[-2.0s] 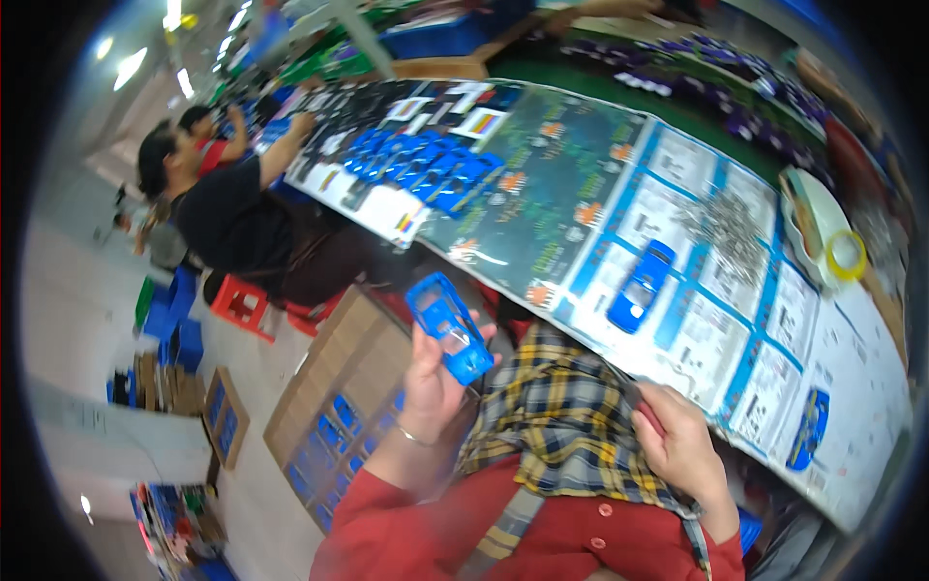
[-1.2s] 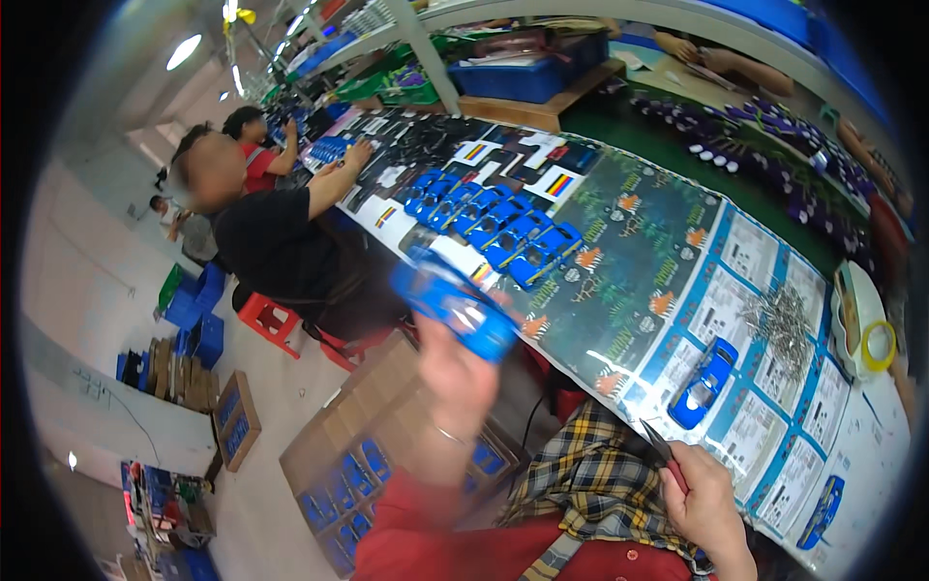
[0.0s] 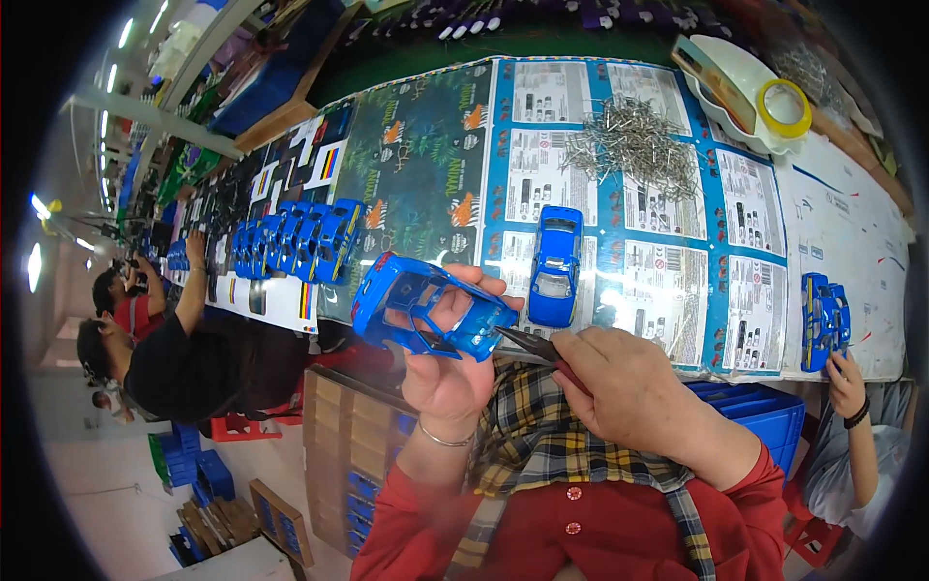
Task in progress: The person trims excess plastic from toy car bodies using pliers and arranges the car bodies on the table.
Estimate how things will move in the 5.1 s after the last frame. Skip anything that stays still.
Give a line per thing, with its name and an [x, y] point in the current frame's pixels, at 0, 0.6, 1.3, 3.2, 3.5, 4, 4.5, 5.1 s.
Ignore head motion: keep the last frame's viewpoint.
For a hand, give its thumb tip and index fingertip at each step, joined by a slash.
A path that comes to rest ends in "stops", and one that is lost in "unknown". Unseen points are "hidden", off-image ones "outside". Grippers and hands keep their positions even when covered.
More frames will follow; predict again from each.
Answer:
red-handled pliers: [540, 349] [548, 347] [536, 331] [671, 308] [671, 314] [679, 311] [678, 306] [678, 294]
blue toy car body: [433, 308] [440, 301] [456, 297] [376, 236] [361, 231] [329, 230] [310, 227] [306, 240]
left hand: [402, 367]/[416, 266] [493, 326]/[441, 258] [497, 323]/[467, 270] [402, 255]/[379, 222] [379, 254]/[354, 227] [348, 243]/[326, 222] [333, 237]/[308, 217] [424, 271]/[408, 249]
right hand: [562, 378]/[568, 352] [576, 378]/[581, 347] [582, 360]/[576, 332] [665, 333]/[669, 294] [659, 339]/[667, 302] [666, 339]/[676, 298] [663, 332]/[675, 292] [667, 323]/[673, 284]

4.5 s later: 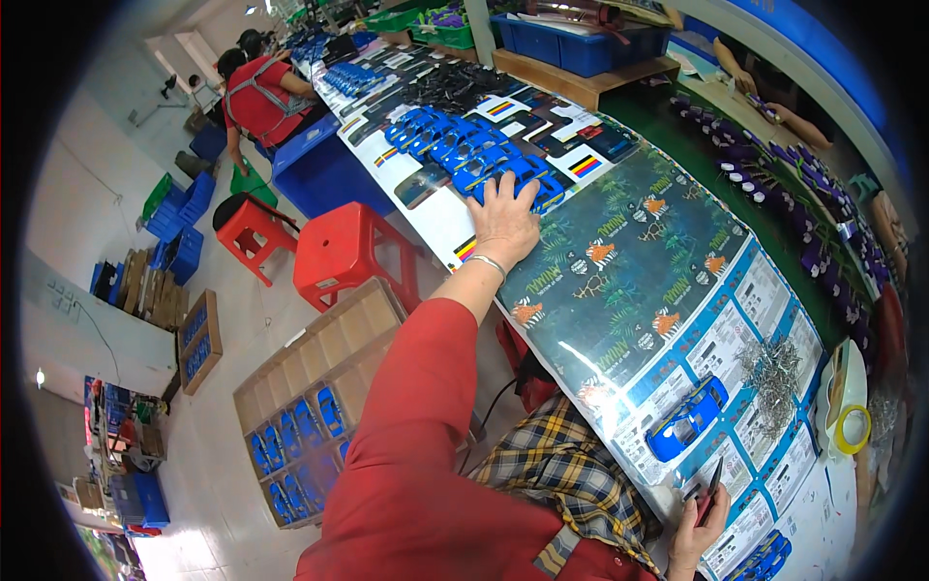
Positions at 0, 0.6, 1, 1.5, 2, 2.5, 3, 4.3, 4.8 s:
red-handled pliers: [710, 494] [713, 486] [717, 482] [717, 487] [717, 491] [707, 492] [714, 500] [693, 491] [691, 489]
left hand: [535, 220]/[534, 184] [593, 327]/[604, 303] [590, 319]/[596, 311] [509, 362]/[504, 355] [484, 431]/[481, 425] [492, 419]/[491, 405] [482, 416]/[483, 411] [447, 427]/[450, 418] [471, 450]/[477, 442]

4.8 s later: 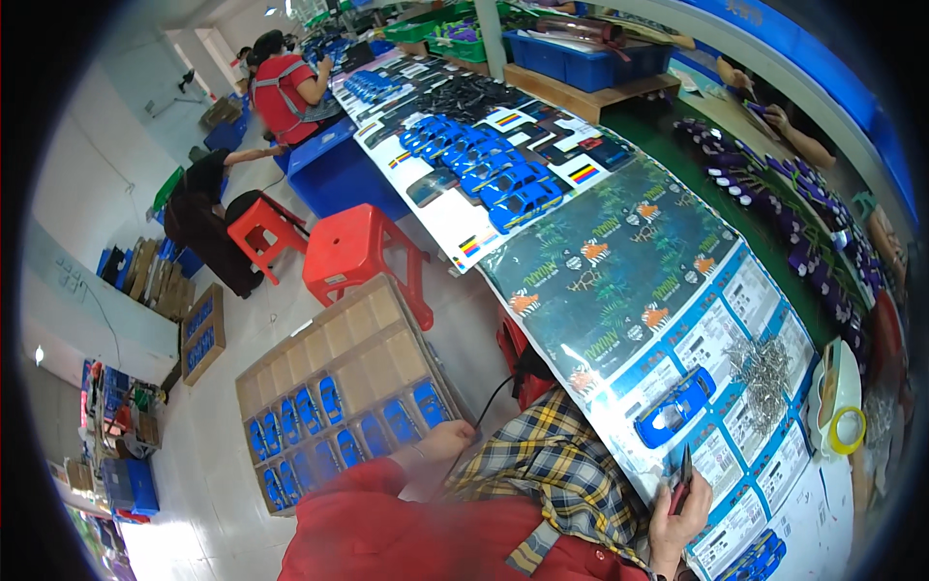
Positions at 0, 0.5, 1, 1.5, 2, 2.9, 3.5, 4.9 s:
red-handled pliers: [682, 482] [678, 479] [674, 481] [711, 515] [783, 580] [732, 467] [737, 453] [689, 471]
blue toy car body: [675, 407] [675, 407] [675, 407] [680, 376] [660, 421] [654, 400] [590, 307] [679, 420]
blue toy car body: [746, 556] [746, 556] [746, 556] [746, 556] [746, 556] [666, 436] [635, 357] [635, 357]
blue toy car body: [765, 562] [765, 562] [765, 562] [765, 562] [765, 562] [696, 455] [664, 383] [664, 383]
blue toy car body: hidden hidden hidden outside outside [711, 480] [679, 416] [679, 416]
left hand: [467, 443]/[473, 436] [491, 437]/[501, 434] [606, 435]/[625, 423] [663, 394]/[696, 348] [657, 432]/[677, 386] [656, 405]/[666, 382] [572, 291]/[605, 296] [685, 431]/[696, 399]
right hand: [667, 492]/[695, 469] [665, 487]/[692, 469] [659, 492]/[687, 473] [699, 524]/[725, 510] [774, 580]/outside [711, 476]/[729, 465] [729, 471]/[743, 462] [714, 496]/[715, 472]

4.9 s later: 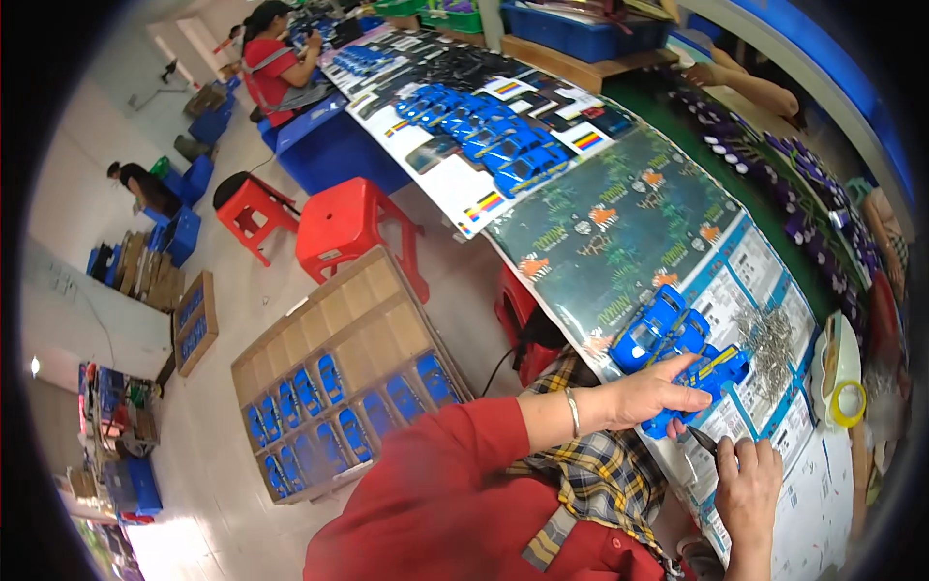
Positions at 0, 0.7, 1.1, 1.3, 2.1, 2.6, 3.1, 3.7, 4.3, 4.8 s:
red-handled pliers: [705, 442] [712, 418] [711, 494] [645, 515] [622, 481] [625, 483] [632, 490] [667, 484] [663, 472] [655, 477]
blue toy car body: [697, 389] [667, 362] [622, 357] [610, 371] [584, 377] [585, 413] [618, 492] [671, 417] [663, 410] [659, 382]
left hand: [705, 401]/[711, 369] [678, 376]/[684, 350] [601, 348]/[635, 346] [588, 368]/[625, 349] [558, 378]/[603, 362] [568, 432]/[608, 391] [589, 513]/[637, 472] [651, 415]/[679, 410] [649, 418]/[676, 390] [642, 388]/[665, 348]
right hand: [730, 467]/[732, 443] [730, 443]/[729, 423] [691, 511]/[714, 489] [638, 524]/[649, 506] [631, 450]/[613, 474] [620, 494]/[608, 505] [635, 506]/[611, 509] [659, 504]/[655, 491] [655, 490]/[649, 478] [642, 493]/[654, 471]

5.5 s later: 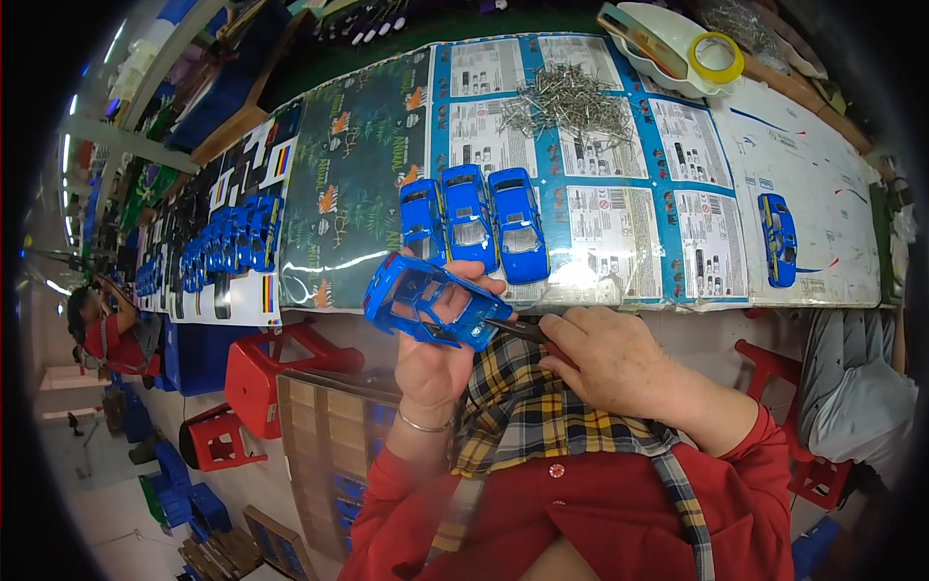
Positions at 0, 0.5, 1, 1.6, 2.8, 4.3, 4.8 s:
red-handled pliers: [528, 333] [525, 334] [524, 324] [521, 307] [565, 313] [646, 187] [638, 202]
blue toy car body: [437, 304] [434, 316] [438, 306] [437, 291] [339, 220] [258, 245] [258, 245]
left hand: [437, 343]/[429, 248] [477, 327]/[412, 260] [474, 325]/[421, 257] [473, 311]/[455, 264] [351, 244]/[315, 214] [446, 244]/[426, 212] [449, 237]/[422, 185]
right hand: [545, 363]/[549, 330] [556, 360]/[558, 327] [577, 349]/[562, 317] [563, 331]/[557, 303] [577, 345]/[574, 311] [650, 212]/[639, 198] [640, 223]/[643, 201]

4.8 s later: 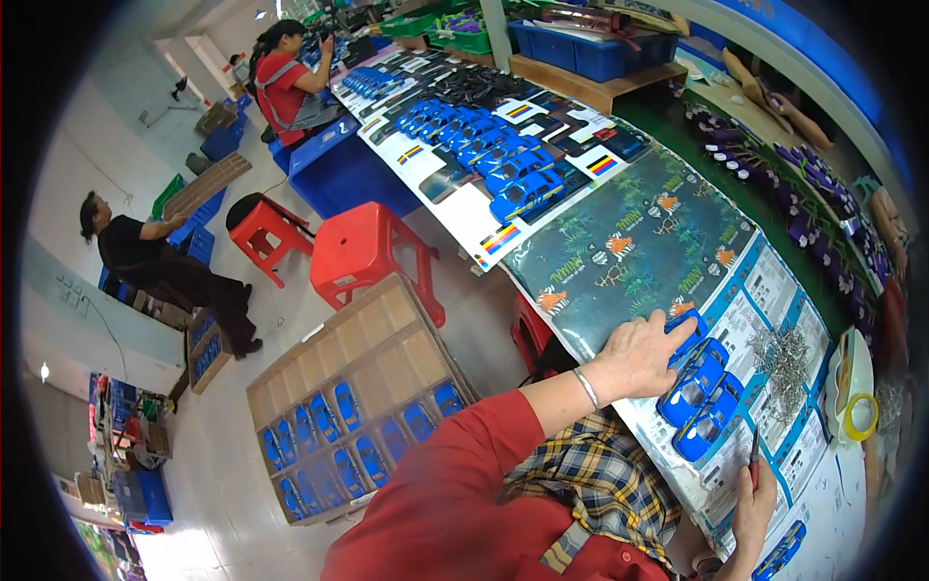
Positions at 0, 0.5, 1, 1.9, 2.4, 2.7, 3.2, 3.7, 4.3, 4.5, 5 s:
red-handled pliers: [755, 459] [757, 445] [783, 394] [782, 411] [782, 420] [786, 445] [753, 438] [740, 467] [720, 462] [718, 460] [717, 452]
blue toy car body: [679, 340] [679, 340] [666, 343] [669, 339] [661, 335] [688, 342] [744, 400] [734, 388] [711, 393] stops
left hand: [667, 369]/[690, 321] [668, 348]/[681, 308] [644, 327]/[671, 326] [667, 341]/[684, 322] [657, 340]/[677, 316] [682, 352]/[701, 329] [717, 440]/[747, 383] [731, 397]/[744, 390] [691, 422]/[709, 381] [695, 419]/[709, 386] [698, 407]/[712, 390]
right hand: [745, 472]/[756, 460] [745, 466]/[762, 450] [776, 418]/[783, 401] [796, 396]/[796, 379] [777, 436]/[782, 430] [777, 452]/[778, 450] [744, 454]/[749, 441] [731, 472]/[747, 453] [711, 482]/[722, 460] [704, 485]/[726, 460] [706, 477]/[732, 454]

